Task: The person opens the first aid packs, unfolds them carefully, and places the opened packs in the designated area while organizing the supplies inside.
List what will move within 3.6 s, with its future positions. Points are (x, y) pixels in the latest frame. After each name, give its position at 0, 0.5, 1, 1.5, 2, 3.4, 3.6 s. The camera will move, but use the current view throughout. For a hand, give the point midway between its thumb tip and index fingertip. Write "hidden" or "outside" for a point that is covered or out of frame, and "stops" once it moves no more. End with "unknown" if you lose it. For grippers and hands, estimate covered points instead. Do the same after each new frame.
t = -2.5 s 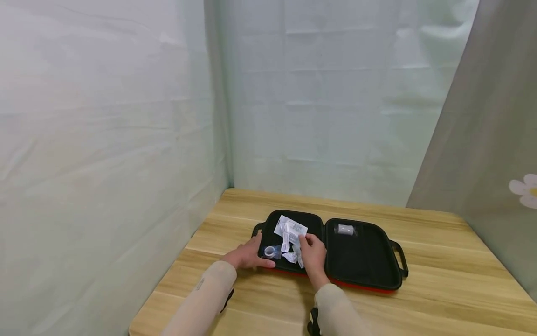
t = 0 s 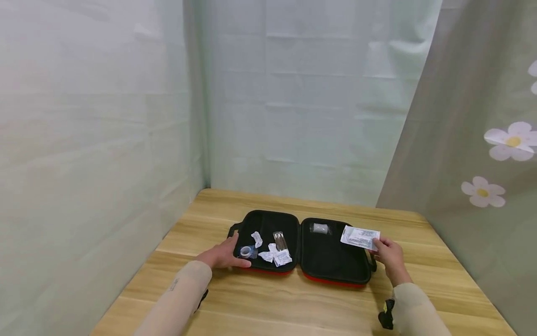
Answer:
large flat white dressing packet: (360, 237) (358, 245) (345, 246) (337, 246) (331, 245) (314, 242) (314, 242)
right hand: (366, 240) (363, 244) (351, 246) (345, 245) (339, 243) (314, 230) (300, 231)

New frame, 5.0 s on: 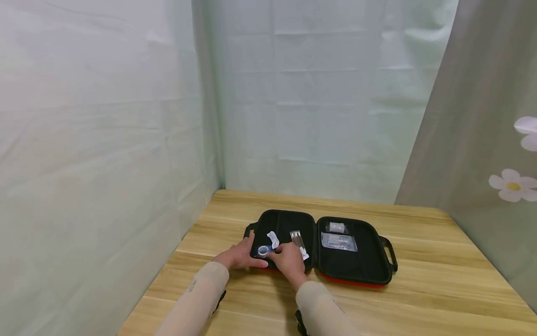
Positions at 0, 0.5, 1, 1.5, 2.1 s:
tape roll in clear wrapper: (264, 251) (264, 249) (270, 239) (299, 232) (341, 232)
right hand: (262, 255) (266, 252) (269, 239) (300, 231) (343, 232)

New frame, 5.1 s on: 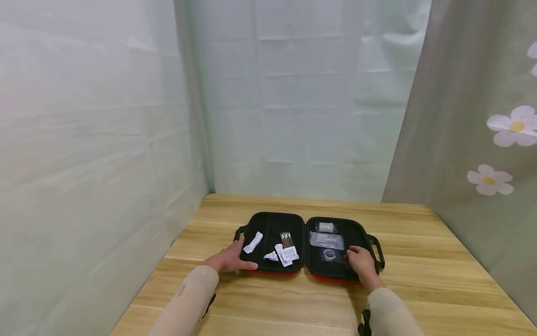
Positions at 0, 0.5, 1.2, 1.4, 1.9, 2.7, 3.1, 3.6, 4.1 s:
small blue and white wipe packet: (271, 256) (271, 256) (271, 256) (271, 256) (271, 256) (271, 256) (273, 252) (282, 240) (293, 237)
right hand: (342, 250) (344, 247) (320, 239) (304, 240) (273, 247) (263, 259) (266, 256) (274, 245) (288, 239)

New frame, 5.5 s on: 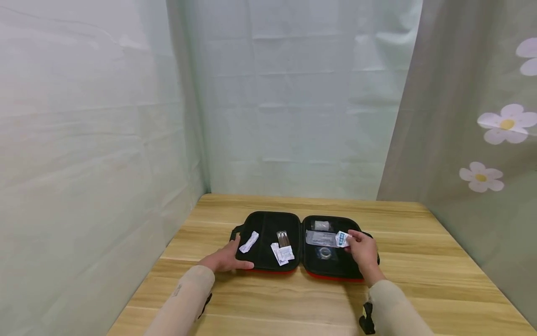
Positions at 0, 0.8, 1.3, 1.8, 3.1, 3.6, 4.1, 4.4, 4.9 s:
small blue and white wipe packet: (342, 239) (357, 252) (356, 257) (353, 262) (339, 267) stops
right hand: (340, 236) (355, 251) (353, 256) (350, 260) (338, 256) (340, 257) (342, 256) (348, 250) (349, 257)

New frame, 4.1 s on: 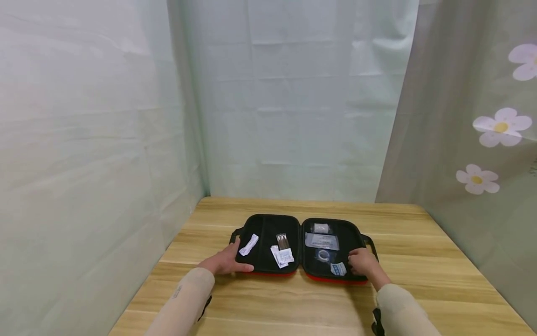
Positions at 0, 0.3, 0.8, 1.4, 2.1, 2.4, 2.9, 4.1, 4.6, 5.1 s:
right hand: (341, 258) (347, 252) (348, 259) (350, 264) stops

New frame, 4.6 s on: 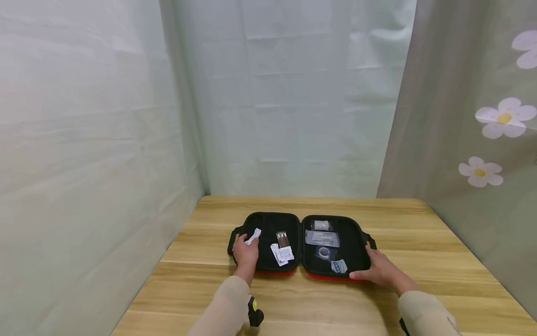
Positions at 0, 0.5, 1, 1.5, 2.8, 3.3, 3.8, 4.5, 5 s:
bent white wrapped bandage strip: (253, 237) (254, 237) (255, 236) (260, 231) (275, 225) stops
left hand: (241, 237) (241, 239) (239, 239) (240, 233) (251, 220) (263, 224) (265, 237) (264, 247) (261, 243)

